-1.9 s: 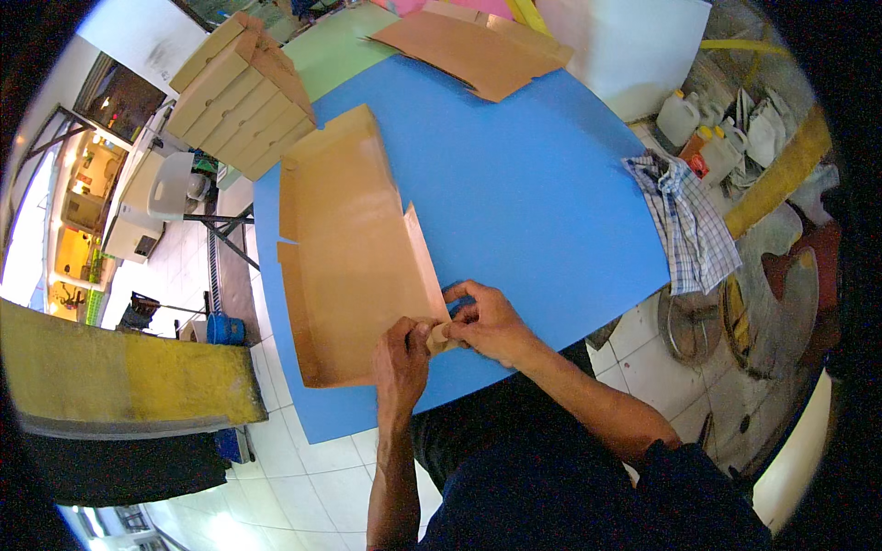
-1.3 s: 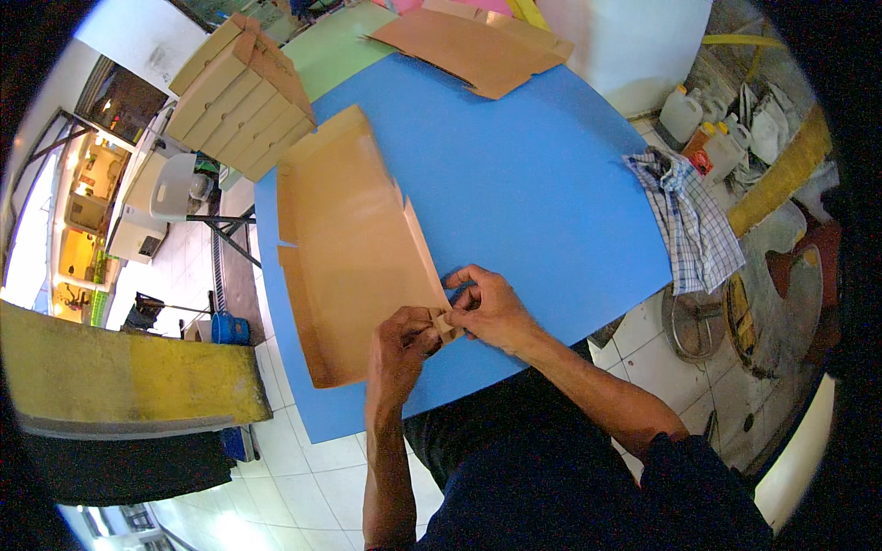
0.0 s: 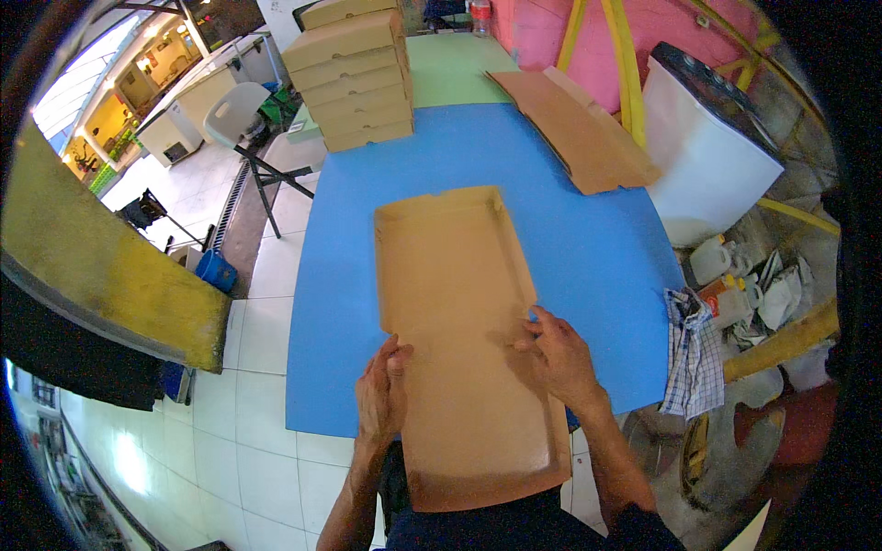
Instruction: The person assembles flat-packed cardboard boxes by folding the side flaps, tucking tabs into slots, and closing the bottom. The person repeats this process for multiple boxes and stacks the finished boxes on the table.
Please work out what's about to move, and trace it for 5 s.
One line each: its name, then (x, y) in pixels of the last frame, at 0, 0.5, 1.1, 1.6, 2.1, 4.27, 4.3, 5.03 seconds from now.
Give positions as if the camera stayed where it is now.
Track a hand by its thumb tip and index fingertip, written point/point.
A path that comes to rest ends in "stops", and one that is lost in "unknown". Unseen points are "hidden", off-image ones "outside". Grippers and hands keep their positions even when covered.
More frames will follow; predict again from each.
brown cardboard box: (466, 342) (466, 343) (465, 342) (462, 340) (449, 342) (380, 269) stops
left hand: (401, 358)/(393, 341) (378, 336)/(396, 326) (400, 397)/(402, 379) (398, 334)/(393, 337) (391, 329)/(386, 338) (450, 283)/(448, 277) (450, 284)/(449, 277) (445, 285)/(442, 284)
right hand: (523, 344)/(537, 316) (521, 318)/(535, 289) (534, 365)/(542, 332) (524, 311)/(531, 326) (501, 324)/(511, 315) (462, 266)/(460, 252) (460, 266)/(459, 253) (454, 268)/(452, 252)

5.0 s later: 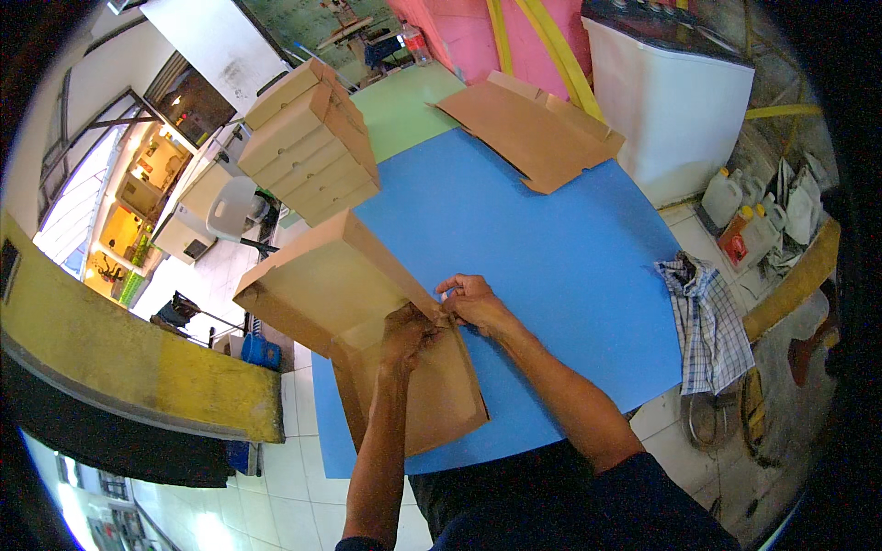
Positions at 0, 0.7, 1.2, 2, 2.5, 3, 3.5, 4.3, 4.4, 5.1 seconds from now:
brown cardboard box: (375, 325) (378, 328) (412, 312) (445, 283) (445, 291) (443, 289) (445, 303) (440, 307) (442, 310) (429, 313)
left hand: (438, 325)/(437, 323) (440, 316)/(443, 311) (358, 354)/(354, 354) (406, 361)/(380, 340) (389, 349)/(385, 342) (393, 353)/(392, 346) (374, 356)/(359, 345) (374, 355)/(354, 345) (375, 355)/(357, 346) (381, 369)/(338, 344)
right hand: (440, 308)/(437, 293) (451, 291)/(461, 285) (491, 291)/(498, 286) (394, 350)/(390, 334) (384, 353)/(384, 335) (395, 355)/(392, 353) (389, 361)/(393, 356) (386, 361)/(382, 360) (390, 362)/(384, 360) (380, 362)/(389, 352)

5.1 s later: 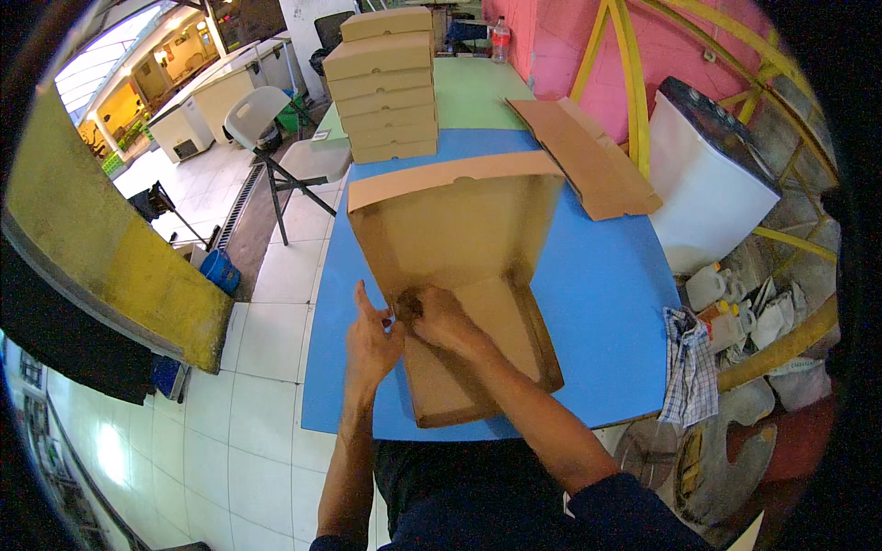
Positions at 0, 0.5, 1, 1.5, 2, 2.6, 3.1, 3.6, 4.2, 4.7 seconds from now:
brown cardboard box: (462, 282) (460, 290) (452, 336) (449, 330) (436, 304) (390, 187) (377, 40) (375, 38) (379, 31) (379, 31)
flat cardboard box blank: (587, 156) (587, 156) (587, 156) (587, 156) (587, 156) (587, 156) (587, 156) (587, 156) (587, 156) (576, 137)
left hand: (402, 321)/(364, 282) (391, 297)/(383, 278) (364, 361)/(353, 306) (409, 404)/(378, 356) (395, 368)/(383, 351) (337, 283)/(334, 258) (383, 259)/(379, 259) (384, 262)/(383, 261) (370, 266)/(369, 265) (364, 265)/(364, 266)
right hand: (401, 315)/(411, 308) (534, 278)/(539, 272) (556, 351)/(567, 306) (515, 389)/(521, 352) (495, 375)/(480, 335) (480, 229)/(463, 200) (435, 54)/(415, 23) (415, 39)/(399, 27) (573, 193)/(591, 178) (585, 195)/(590, 199)

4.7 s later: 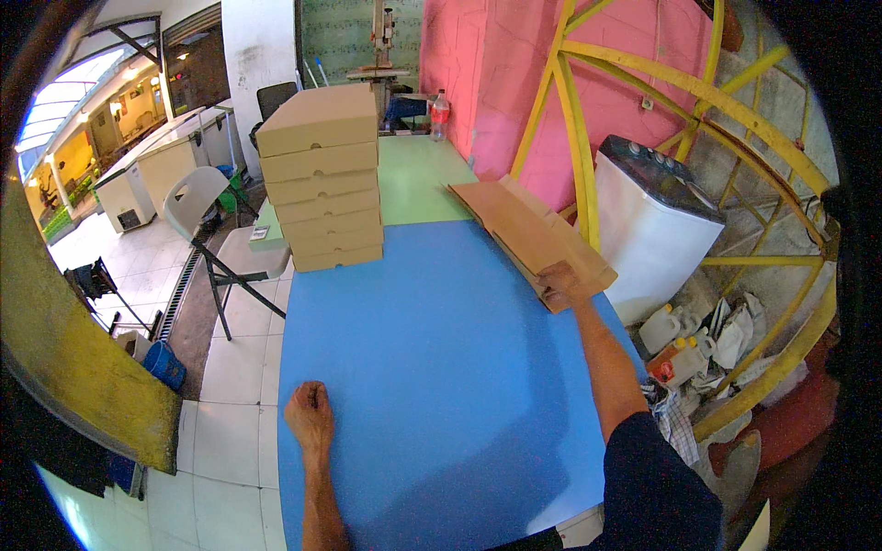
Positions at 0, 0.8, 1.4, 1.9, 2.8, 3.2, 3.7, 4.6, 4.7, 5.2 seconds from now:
flat cardboard box blank: (535, 237) (559, 223) (622, 181) (580, 422) (170, 478) (181, 522) (184, 527) (185, 520) (185, 519) (256, 420)
left hand: (319, 389)/(319, 389) (320, 387)/(319, 386) (390, 389)/(373, 370) (531, 522)/(499, 481) unknown
right hand: (537, 282)/(542, 285) (585, 205)/(582, 199) (637, 147)/(632, 139) (778, 76)/(625, 40) (531, 318)/(541, 320) (526, 320)/(531, 306) (531, 295)/(528, 289) (529, 297)/(535, 287) (534, 280)/(539, 269) unknown

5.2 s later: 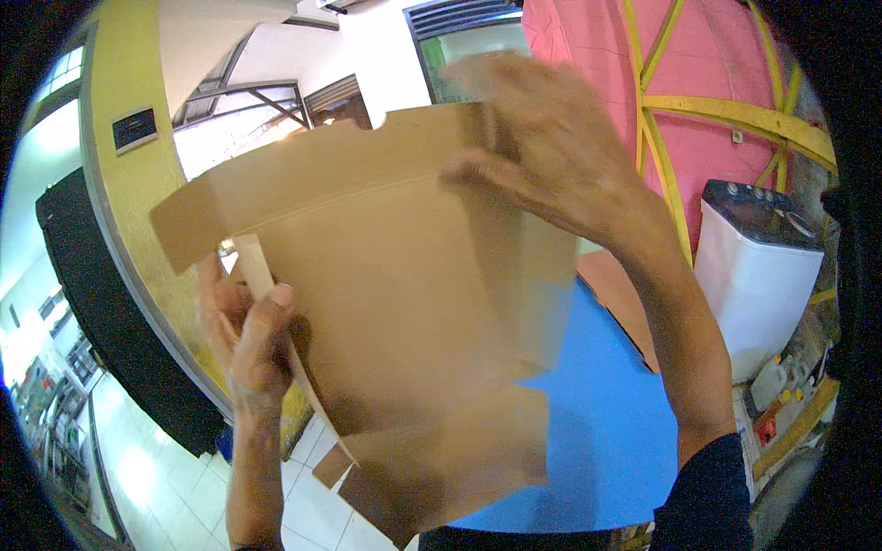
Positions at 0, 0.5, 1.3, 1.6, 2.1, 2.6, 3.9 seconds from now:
flat cardboard box blank: (407, 324) (434, 338) (439, 304) (417, 310) (397, 347) (421, 317) (475, 385)
left hand: (277, 293)/(237, 232) (291, 283)/(284, 210) (361, 196)/(336, 203) (262, 205)/(245, 178) (197, 279)/(193, 265) (241, 311)/(234, 242) (306, 259)/(336, 267)
right hand: (465, 142)/(476, 68) (478, 205)/(484, 189) (388, 184)/(401, 165) (491, 178)/(493, 159) (492, 233)/(488, 168) (491, 93)/(514, 86) (513, 202)/(506, 204)

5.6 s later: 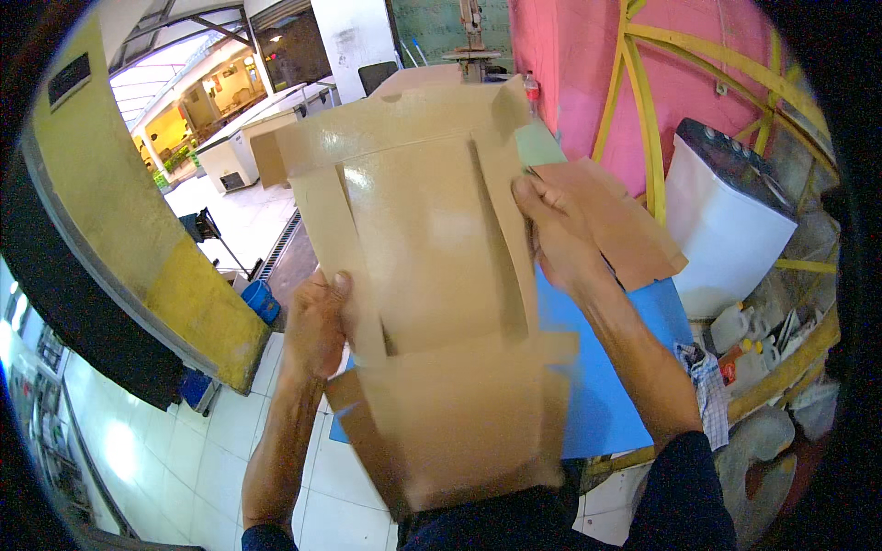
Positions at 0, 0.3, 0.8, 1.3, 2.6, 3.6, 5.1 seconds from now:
flat cardboard box blank: (441, 310) (439, 288) (434, 266) (448, 249) (465, 370) (469, 387) (461, 341)
left hand: (338, 269)/(360, 261) (356, 275)/(364, 265) (372, 285)/(374, 283) (368, 289)/(384, 282) (399, 359)/(414, 369) (411, 444)/(422, 459) (412, 410)/(421, 423)
right hand: (511, 196)/(499, 215) (502, 206)/(491, 210) (512, 251)/(502, 236) (524, 227)/(519, 212) (528, 325)/(517, 341) (538, 418)/(536, 432) (542, 401)/(530, 415)

